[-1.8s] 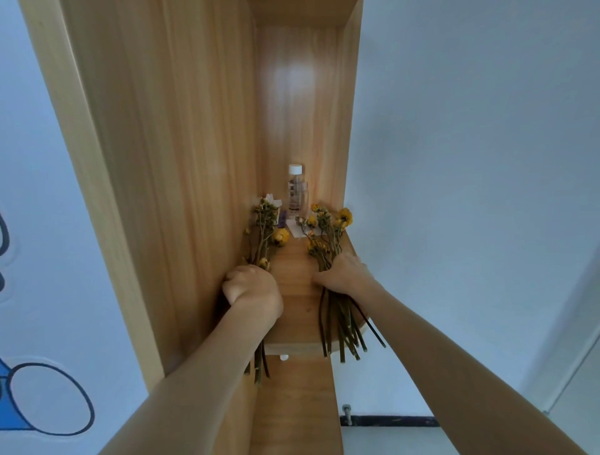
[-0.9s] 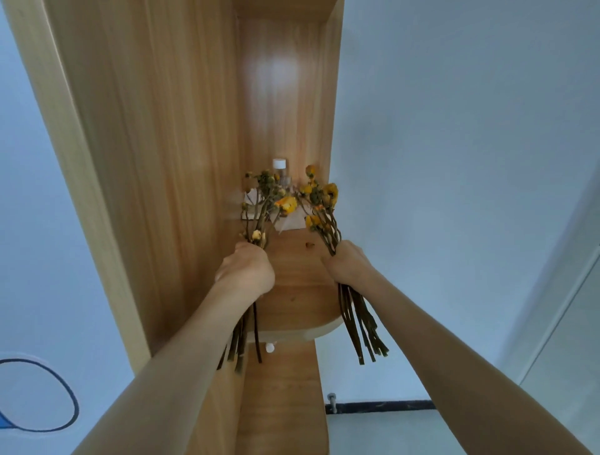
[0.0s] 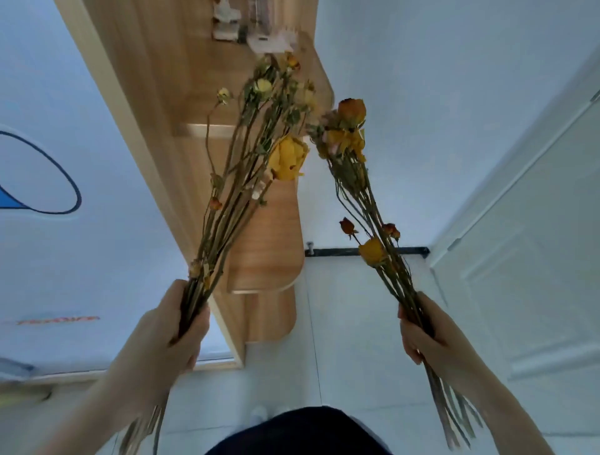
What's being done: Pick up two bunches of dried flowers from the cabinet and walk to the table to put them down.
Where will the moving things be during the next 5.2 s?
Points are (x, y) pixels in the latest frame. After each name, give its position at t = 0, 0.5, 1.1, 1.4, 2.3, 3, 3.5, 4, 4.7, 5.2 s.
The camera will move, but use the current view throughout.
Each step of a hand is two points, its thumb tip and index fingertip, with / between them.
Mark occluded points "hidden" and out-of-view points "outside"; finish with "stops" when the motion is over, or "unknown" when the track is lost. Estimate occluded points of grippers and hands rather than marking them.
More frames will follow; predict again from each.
dried flower bunch with large yellow rose: (220, 244) (234, 330) (256, 320) (281, 324) (477, 435) outside hidden hidden hidden hidden
dried flower bunch with orange roses: (389, 263) (371, 347) (388, 368) (407, 420) outside outside hidden hidden hidden hidden
left hand: (206, 310)/(193, 324) (214, 387)/(206, 391) (236, 371)/(232, 376) (258, 357)/(254, 359) (433, 442)/(427, 440) outside outside unknown
right hand: (405, 324)/(400, 324) (394, 400)/(389, 401) (403, 432)/(398, 429) outside outside outside unknown

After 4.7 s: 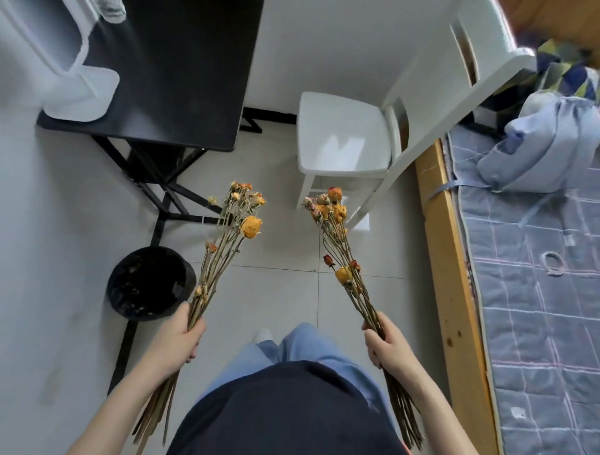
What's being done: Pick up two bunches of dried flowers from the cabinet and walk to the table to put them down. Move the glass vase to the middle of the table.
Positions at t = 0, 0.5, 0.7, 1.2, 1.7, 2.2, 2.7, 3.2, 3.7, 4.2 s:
dried flower bunch with large yellow rose: (204, 286) (260, 156) (270, 106) (224, 33) outside outside outside outside outside outside
dried flower bunch with orange roses: (359, 296) (364, 179) (366, 138) (322, 78) (255, 21) outside outside outside stops
left hand: (204, 318)/(200, 323) (252, 205)/(250, 209) (263, 163)/(260, 168) (226, 98)/(226, 102) (189, 52)/(190, 58) (188, 2)/(190, 9) outside outside/(199, 1) outside/(207, 12) (196, 8)/(204, 9)
right hand: (369, 335)/(366, 334) (378, 207)/(376, 207) (381, 164)/(378, 162) (337, 100)/(335, 99) (276, 44)/(272, 42) (231, 2)/(228, 2) outside outside outside outside

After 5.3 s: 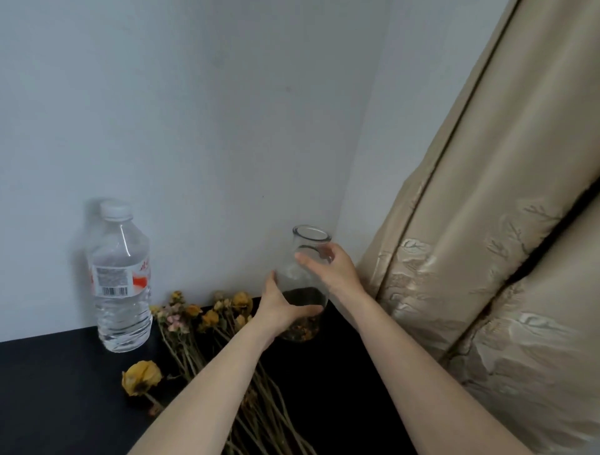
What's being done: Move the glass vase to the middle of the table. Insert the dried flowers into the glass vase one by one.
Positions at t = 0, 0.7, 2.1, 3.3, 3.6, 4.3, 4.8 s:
clear glass vase: (305, 284) (273, 244) outside outside stops
large yellow dried rose stem: (173, 422) (173, 422) (173, 422) (173, 422) (173, 422) (222, 444) (227, 450)
dried stem with pink buds: hidden hidden hidden hidden hidden (253, 427) (286, 382)
left hand: (323, 304)/(272, 269) (303, 275)/(243, 223) outside outside outside (232, 443)/outside (231, 437)/outside
right hand: (294, 254)/(313, 245) (263, 199)/(281, 196) outside outside/(28, 403) (242, 397)/(250, 386) (248, 409)/(252, 417) (277, 359)/(273, 374)

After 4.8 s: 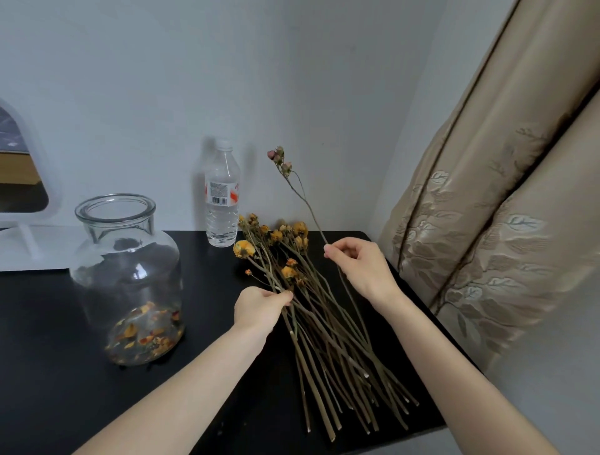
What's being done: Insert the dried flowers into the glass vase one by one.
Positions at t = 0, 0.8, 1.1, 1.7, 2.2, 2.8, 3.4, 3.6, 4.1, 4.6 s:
large yellow dried rose stem: (288, 300) (254, 235) (145, 97) outside (93, 142) (106, 184) (109, 202) stops
dried stem with pink buds: (330, 251) (318, 194) (257, 58) outside (137, 122) (120, 174) (110, 175) stops
thin stem with small orange bud: hidden hidden hidden hidden hidden hidden hidden hidden (276, 291) (293, 301)
left hand: (291, 291)/(293, 304) (252, 224)/(256, 239) (150, 96)/(159, 114) outside/(2, 10) (97, 155)/(102, 159) (114, 182)/(112, 186) (107, 203)/(99, 227) (220, 266)/(208, 297) (300, 296)/(288, 308) (285, 310)/(274, 324)
right hand: (325, 244)/(321, 253) (313, 172)/(304, 185) (254, 37)/(241, 53) outside (127, 120)/(120, 131) (110, 185)/(113, 192) (154, 191)/(149, 193) (215, 223)/(213, 224) (325, 288)/(327, 283) (294, 299)/(301, 296)

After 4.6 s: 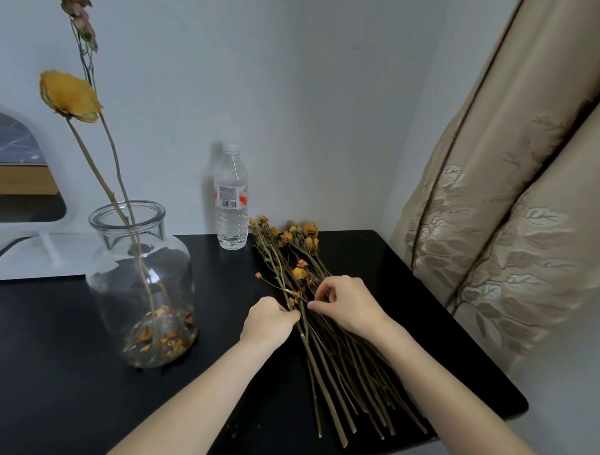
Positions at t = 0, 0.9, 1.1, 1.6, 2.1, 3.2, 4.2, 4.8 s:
leafy dried stem with pale blooms: (298, 317) (282, 306) (282, 310) (279, 310) (276, 297) outside (102, 124) (152, 176)
thin stem with small orange bud: (305, 302) (320, 282) (320, 284) (329, 269) (340, 248) (227, 11) (134, 161) (132, 198)
left hand: (296, 312)/(286, 326) (283, 296)/(283, 307) (284, 298)/(282, 309) (277, 296)/(276, 309) (274, 287)/(271, 304) outside (104, 162)/(116, 172) (119, 192)/(104, 206)
right hand: (306, 301)/(313, 297) (316, 281)/(318, 286) (316, 282)/(318, 289) (325, 267)/(324, 274) (336, 246)/(335, 255) (225, 18)/(219, 17) (128, 157)/(126, 159) (146, 193)/(148, 196)

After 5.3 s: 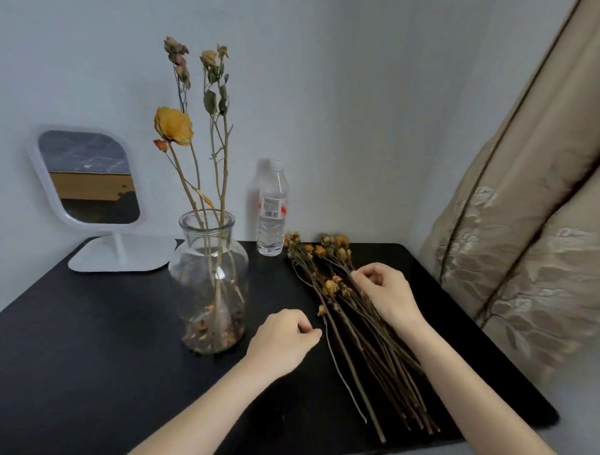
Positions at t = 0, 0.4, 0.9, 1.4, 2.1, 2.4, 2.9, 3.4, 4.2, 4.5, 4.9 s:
thick branched stem with yellow buds: (333, 324) (336, 326) (332, 319) (326, 312) (317, 308) (314, 304) (303, 309) (303, 306) (277, 146) (146, 7) outside
short dried stem with orange rosebud: hidden hidden hidden hidden hidden hidden (363, 297) (367, 291) (324, 152) (250, 83) (232, 93)
left hand: (322, 325)/(315, 335) (339, 316)/(329, 333) (332, 312)/(329, 329) (329, 303)/(327, 319) (317, 294)/(317, 308) (315, 288)/(314, 301) (302, 298)/(301, 310) (306, 288)/(299, 301) (274, 165)/(286, 182) (152, 26)/(175, 51) (123, 20)/(148, 40)
right hand: (352, 271)/(350, 274) (354, 303)/(357, 304) (341, 309)/(350, 310) (345, 297)/(352, 299) (364, 281)/(368, 289) (366, 274)/(368, 281) (358, 293)/(362, 298) (361, 279)/(364, 287) (341, 123)/(339, 123) (266, 49)/(266, 47) (239, 61)/(240, 62)

